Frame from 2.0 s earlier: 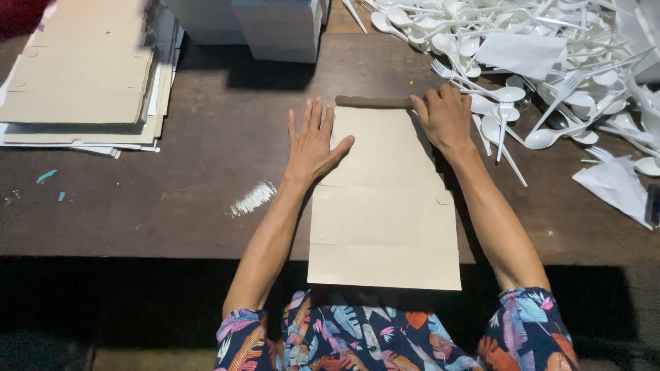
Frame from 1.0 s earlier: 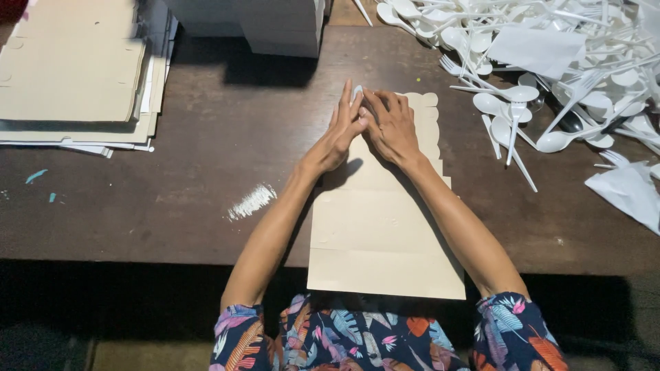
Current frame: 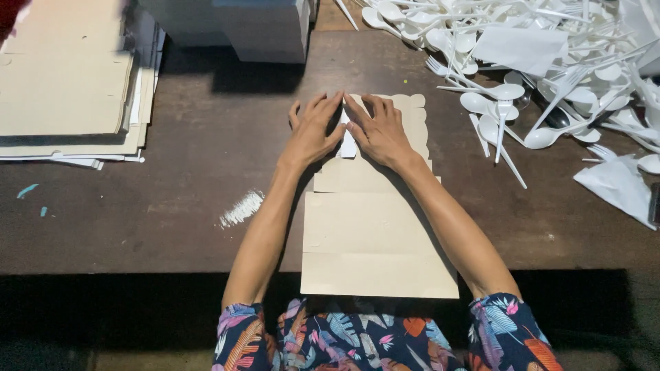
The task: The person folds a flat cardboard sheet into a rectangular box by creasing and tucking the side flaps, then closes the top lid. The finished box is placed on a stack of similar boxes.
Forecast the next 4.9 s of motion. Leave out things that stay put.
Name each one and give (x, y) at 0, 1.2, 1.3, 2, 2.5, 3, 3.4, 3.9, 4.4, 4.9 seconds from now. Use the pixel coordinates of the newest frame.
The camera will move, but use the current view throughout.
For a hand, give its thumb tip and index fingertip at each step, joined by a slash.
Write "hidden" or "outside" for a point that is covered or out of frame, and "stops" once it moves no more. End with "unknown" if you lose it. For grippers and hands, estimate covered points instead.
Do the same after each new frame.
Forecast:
left hand: (345, 128)/(344, 93) (343, 107)/(322, 102) (344, 117)/(323, 109) (345, 96)/(312, 87) (346, 156)/(312, 118) (337, 227)/(299, 178) (333, 221)/(304, 177) (349, 199)/(345, 179) (341, 172)/(324, 142) (335, 148)/(319, 131)
right hand: (349, 123)/(346, 97) (349, 122)/(346, 101) (349, 120)/(346, 101) (348, 121)/(347, 102) (346, 115)/(345, 98) (344, 131)/(338, 125) (342, 158)/(338, 145) (345, 163)/(344, 151) stops

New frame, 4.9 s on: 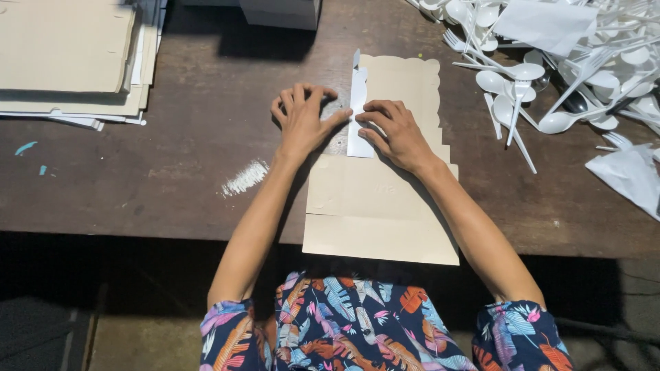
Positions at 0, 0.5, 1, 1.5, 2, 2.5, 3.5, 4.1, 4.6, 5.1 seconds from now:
beige die-cut cardboard box blank: (387, 156) (385, 153) (379, 143) (382, 144) (389, 136) (394, 137) (390, 139) (391, 142) (391, 138) (393, 129)
left hand: (350, 116)/(333, 98) (350, 154)/(330, 106) (311, 184)/(295, 169) (327, 171)/(337, 159) (360, 181)/(364, 163) (351, 163)/(347, 129) (352, 192)/(333, 132) (352, 212)/(338, 195) (355, 207)/(352, 175) (354, 186)/(351, 156)
right hand: (360, 131)/(359, 119) (360, 128)/(357, 117) (357, 117)/(354, 106) (365, 119)/(366, 115) (370, 150)/(368, 133) (369, 148)/(368, 132) (367, 149)/(366, 132) (369, 154)/(358, 140) (364, 187)/(361, 161) (358, 187)/(360, 149)

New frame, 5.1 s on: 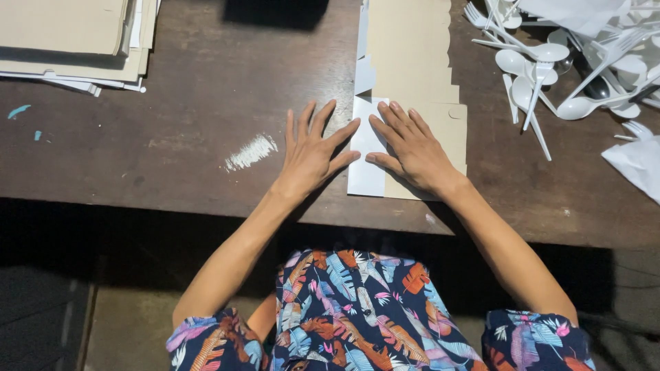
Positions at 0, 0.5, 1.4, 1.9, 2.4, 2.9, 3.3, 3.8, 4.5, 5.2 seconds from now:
beige die-cut cardboard box blank: (405, 96) (405, 96) (408, 94) (417, 88) (421, 87) (415, 84) (417, 87) stops
left hand: (362, 155)/(360, 124) (363, 184)/(349, 134) (427, 202)/(421, 134) (476, 191)/(448, 119) (474, 184)/(441, 118) (479, 188)/(468, 103) (465, 171)/(463, 113) (453, 152)/(450, 131) (421, 169)/(435, 128) (430, 152)/(436, 117)
right hand: (365, 157)/(368, 117) (365, 157)/(368, 118) (431, 99)/(436, 74) (452, 92)/(473, 97) (458, 74)/(462, 77) (457, 96)/(454, 91) (465, 121)/(458, 118) (461, 124)/(453, 107) (449, 96)/(460, 79) (446, 110)/(476, 81)

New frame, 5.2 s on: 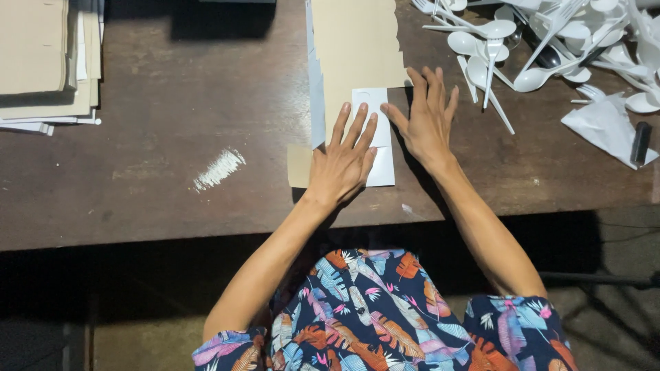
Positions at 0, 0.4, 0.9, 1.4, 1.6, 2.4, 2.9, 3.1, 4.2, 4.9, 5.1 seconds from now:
beige die-cut cardboard box blank: (356, 88) (354, 89) (355, 88) (359, 106) (349, 126) (346, 133) (344, 127) (343, 130) (348, 137) (353, 131) (354, 131)
left hand: (374, 148)/(375, 114) (373, 151)/(374, 116) (386, 159)/(377, 118) (396, 188)/(383, 138) (397, 224)/(378, 164) (405, 103)/(359, 74) (387, 91)/(361, 64) (367, 101)/(364, 68) (377, 105)/(368, 64) stops
right hand: (385, 105)/(409, 73) (390, 181)/(407, 135) (382, 89)/(412, 52) (392, 192)/(419, 125) (411, 121)/(425, 87) (360, 36)/(388, 21) (371, 27)/(383, 19) (372, 30)/(381, 19) (385, 45)/(377, 33) (383, 114)/(400, 76) (388, 122)/(405, 71)

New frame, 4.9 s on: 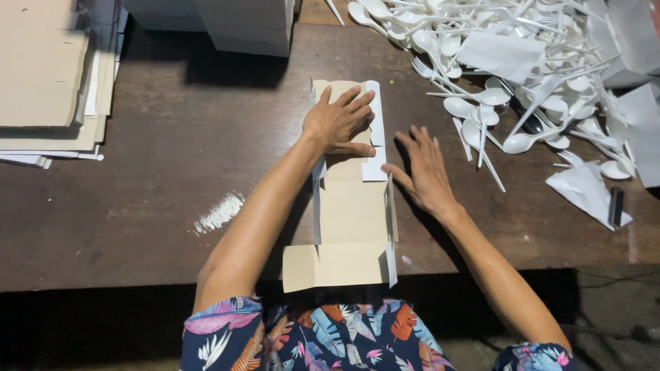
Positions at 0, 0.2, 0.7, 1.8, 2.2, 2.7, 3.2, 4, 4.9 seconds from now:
left hand: (379, 153)/(366, 115) (378, 154)/(368, 113) (373, 154)/(370, 104) (376, 150)/(374, 98) (384, 142)/(380, 103) (287, 293)/(275, 252) (340, 323)/(335, 236) (316, 285)/(319, 221) (402, 218)/(379, 227)
right hand: (381, 166)/(397, 132) (384, 174)/(401, 129) (377, 102)/(393, 95) (382, 125)/(401, 116) (404, 167)/(409, 152) (392, 231)/(405, 201) (393, 228)/(399, 203) (406, 223)/(408, 202) (386, 231)/(394, 212)

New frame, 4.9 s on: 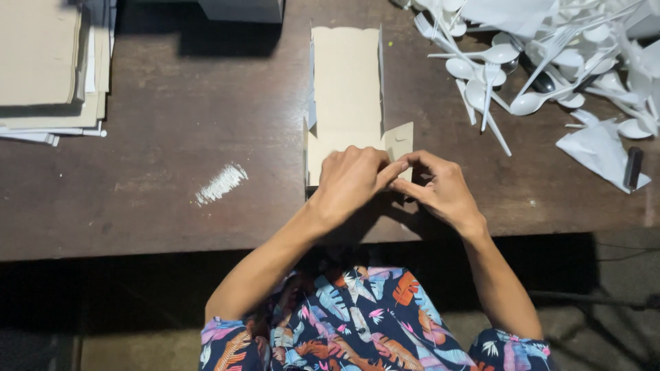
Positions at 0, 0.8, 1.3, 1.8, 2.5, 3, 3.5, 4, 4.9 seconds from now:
beige die-cut cardboard box blank: (346, 122) (362, 107) (362, 107) (360, 107) (355, 105) (333, 112) (331, 113) (327, 114) (323, 110)
left hand: (405, 165)/(383, 177) (417, 149)/(403, 160) (419, 151)/(401, 162) (418, 151)/(402, 161) (346, 132)/(340, 129) (291, 168)/(292, 177) (294, 167)/(304, 178) (302, 166)/(307, 174) (289, 154)/(297, 179)
right hand: (391, 184)/(399, 165) (406, 160)/(420, 136) (402, 160)/(416, 139) (414, 158)/(413, 152) (413, 138)/(422, 122) (305, 164)/(307, 144) (317, 164)/(315, 154) (305, 167)/(303, 155) (303, 166)/(299, 154)

